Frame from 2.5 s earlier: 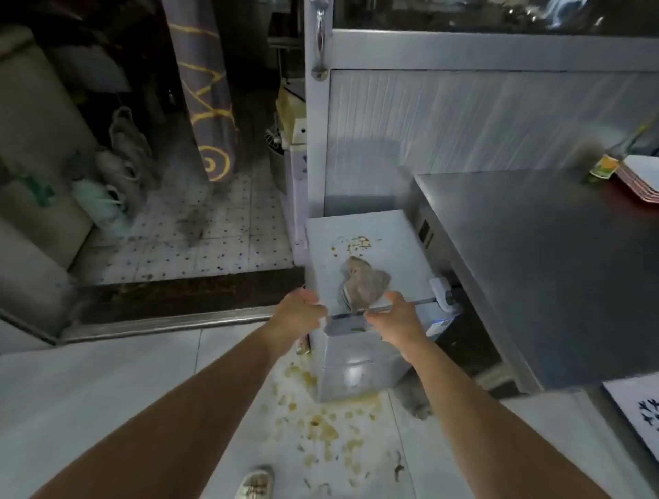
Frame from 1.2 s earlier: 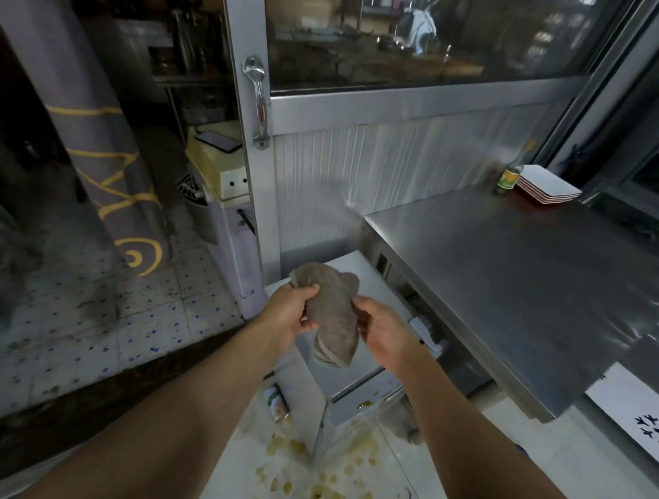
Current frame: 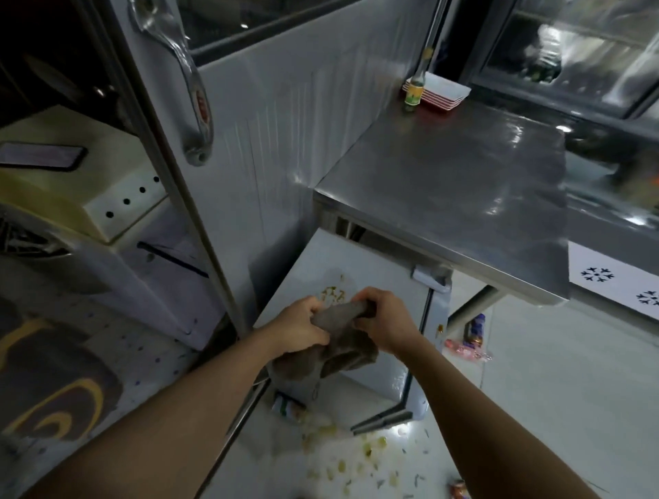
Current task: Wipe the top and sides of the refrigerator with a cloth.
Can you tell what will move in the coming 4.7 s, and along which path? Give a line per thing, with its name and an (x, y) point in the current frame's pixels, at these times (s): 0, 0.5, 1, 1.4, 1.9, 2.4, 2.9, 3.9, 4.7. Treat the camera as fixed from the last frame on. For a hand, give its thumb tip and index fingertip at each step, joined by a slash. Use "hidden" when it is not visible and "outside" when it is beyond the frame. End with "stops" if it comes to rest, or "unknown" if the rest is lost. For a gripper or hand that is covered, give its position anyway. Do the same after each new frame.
gray-brown cleaning cloth: (332, 340) (342, 303) (335, 301) (342, 270) (337, 258) (325, 247) (300, 282) (272, 319) (365, 312)
left hand: (330, 338)/(326, 322) (321, 292)/(314, 283) (298, 281)/(302, 254) (298, 281)/(302, 253) (296, 283)/(295, 265) (294, 292)/(287, 267) (287, 305)/(269, 298) (240, 347)/(242, 321) (301, 289)/(303, 268)
right hand: (355, 321)/(350, 306) (366, 283)/(382, 270) (317, 296)/(334, 275) (325, 263)/(333, 246) (322, 251)/(330, 235) (311, 240)/(310, 227) (286, 285)/(279, 273) (266, 341)/(256, 319) (356, 296)/(363, 280)

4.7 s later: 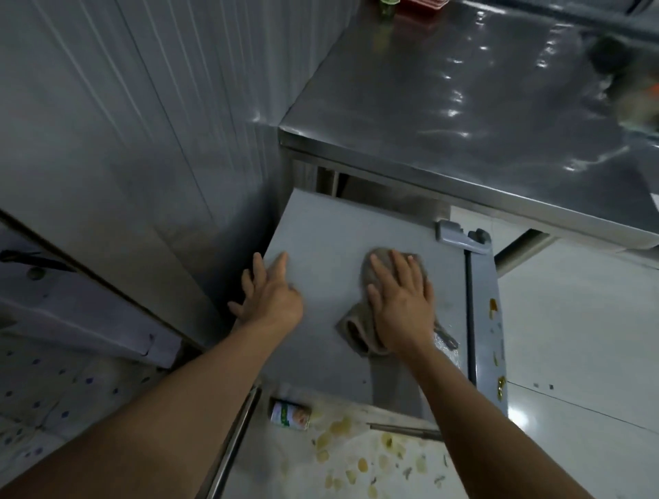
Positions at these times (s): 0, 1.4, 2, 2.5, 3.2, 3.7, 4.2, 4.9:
gray-brown cleaning cloth: (387, 301) (411, 241) (422, 249) (474, 264) (473, 288) (435, 282) (405, 265) (374, 354)
left hand: (285, 283)/(283, 251) (306, 253)/(293, 222) (371, 277)/(377, 244) (371, 278)/(376, 245) (374, 300)/(379, 265) (373, 303)/(380, 266) (345, 319)/(350, 275) (307, 343)/(317, 292)
right hand: (371, 281)/(375, 254) (398, 218)/(405, 210) (413, 235)/(410, 205) (475, 250)/(478, 228) (465, 266)/(475, 243) (419, 261)/(422, 234) (392, 247)/(389, 222) (349, 358)/(342, 320)

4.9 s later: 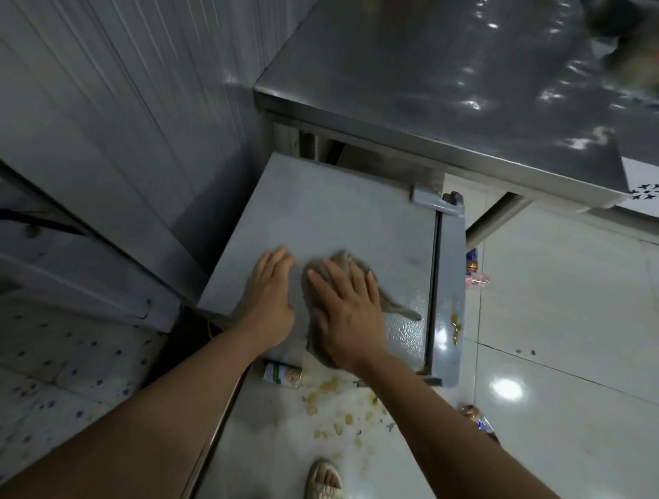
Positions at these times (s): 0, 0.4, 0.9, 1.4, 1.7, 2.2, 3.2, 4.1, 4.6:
gray-brown cleaning cloth: (340, 303) (422, 315) (434, 351) (438, 356) (440, 357) (320, 327) (318, 342) (253, 338) (306, 359)
left hand: (280, 295)/(290, 249) (279, 312)/(305, 268) (326, 315)/(348, 283) (325, 316)/(347, 284) (259, 321)/(280, 288) (208, 319)/(239, 285) (206, 311)/(208, 282) (201, 326)/(195, 304) (244, 342)/(215, 330)
right hand: (315, 305)/(313, 274) (409, 299)/(418, 268) (429, 332)/(447, 303) (429, 338)/(450, 306) (418, 350)/(433, 320) (297, 339)/(309, 300) (297, 335)/(312, 311) (249, 344)/(226, 328) (301, 360)/(279, 349)

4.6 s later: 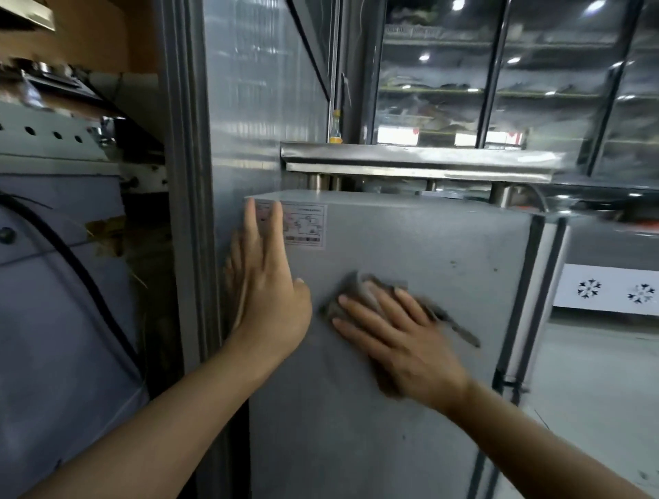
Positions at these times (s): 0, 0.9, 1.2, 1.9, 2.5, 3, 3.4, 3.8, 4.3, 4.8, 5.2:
gray-brown cleaning cloth: (379, 321) (501, 325) (557, 252) (493, 307) (408, 308) (361, 320) (324, 372) (282, 334) (293, 384) (326, 447) (381, 441)
left hand: (292, 274)/(274, 195) (411, 249)/(423, 201) (434, 266)/(450, 205) (350, 354)/(375, 297) (308, 386)/(315, 317) (269, 379)/(237, 324) (266, 386)/(235, 329) (244, 430)/(226, 377) (228, 454)/(220, 395) (261, 448)/(250, 398) (266, 451)/(254, 399)
right hand: (369, 343)/(338, 306) (484, 321)/(503, 280) (548, 241)/(574, 198) (472, 293)/(508, 258) (377, 301)/(385, 267) (333, 329)/(326, 286) (299, 393)/(279, 353) (248, 351)/(234, 323) (276, 404)/(241, 376) (321, 470)/(283, 441) (362, 461)/(343, 420)

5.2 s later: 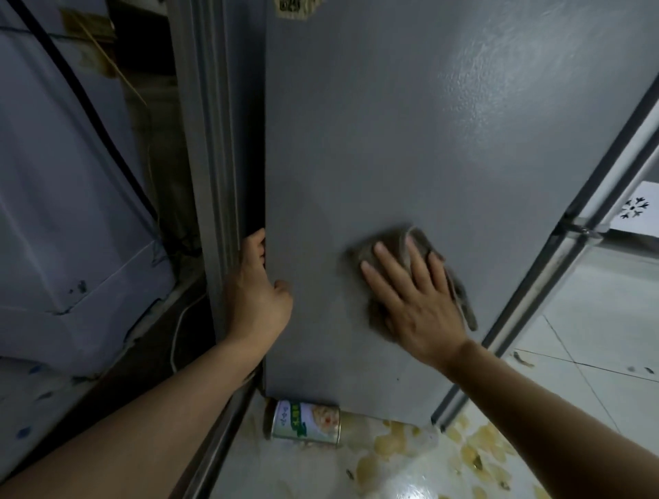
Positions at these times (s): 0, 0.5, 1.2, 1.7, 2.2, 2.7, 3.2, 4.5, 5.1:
gray-brown cleaning cloth: (407, 280) (466, 249) (498, 318) (484, 296) (422, 282) (367, 270) (314, 257) (338, 309) (413, 330)
left hand: (282, 277)/(269, 226) (288, 271)/(270, 226) (306, 277)/(263, 224) (301, 304)/(261, 248) (298, 309)/(263, 255) (285, 328)/(267, 278) (266, 340)/(252, 290) (273, 352)/(264, 302) (284, 356)/(261, 302)
right hand: (381, 300)/(368, 254) (435, 274)/(450, 221) (473, 336)/(491, 297) (453, 312)/(473, 275) (396, 296)/(395, 261) (346, 288)/(336, 250) (301, 281)/(277, 247) (330, 325)/(306, 302) (400, 347)/(379, 323)

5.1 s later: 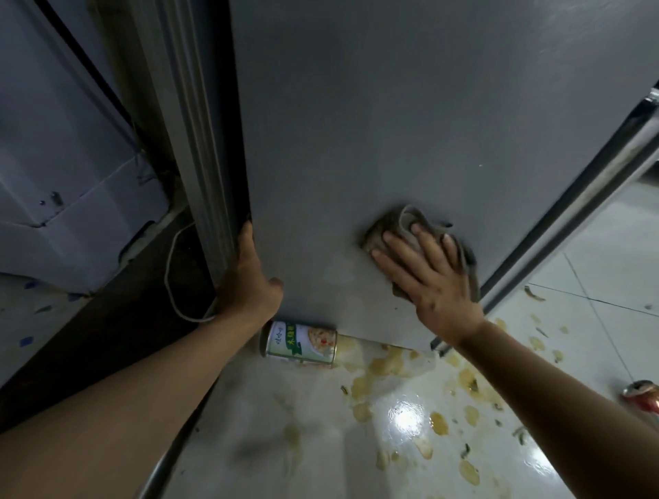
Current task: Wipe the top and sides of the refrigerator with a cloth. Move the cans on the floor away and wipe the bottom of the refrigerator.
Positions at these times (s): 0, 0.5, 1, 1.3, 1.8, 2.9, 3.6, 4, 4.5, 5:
gray-brown cleaning cloth: (420, 250) (486, 243) (504, 262) (463, 300) (445, 295) (293, 254) (341, 298) (364, 316) (379, 325) (417, 331)
green and white food can: (301, 343) (301, 343) (301, 343) (301, 343) (301, 343) (301, 343) (301, 343) (304, 343) (304, 373) (339, 396)
left hand: (275, 276)/(248, 217) (279, 276)/(247, 219) (278, 280)/(249, 220) (281, 290)/(252, 229) (275, 304)/(254, 249) (257, 306)/(248, 260) (245, 326)/(252, 273) (300, 354)/(302, 325) (293, 384)/(299, 346) (333, 416)/(346, 368)
right hand: (404, 269)/(382, 241) (470, 270)/(447, 245) (482, 284)/(481, 263) (458, 320)/(441, 299) (422, 311)/(430, 282) (295, 282)/(266, 252) (344, 333)/(325, 314) (362, 338)/(346, 320) (376, 348)/(366, 330) (418, 367)/(406, 337)

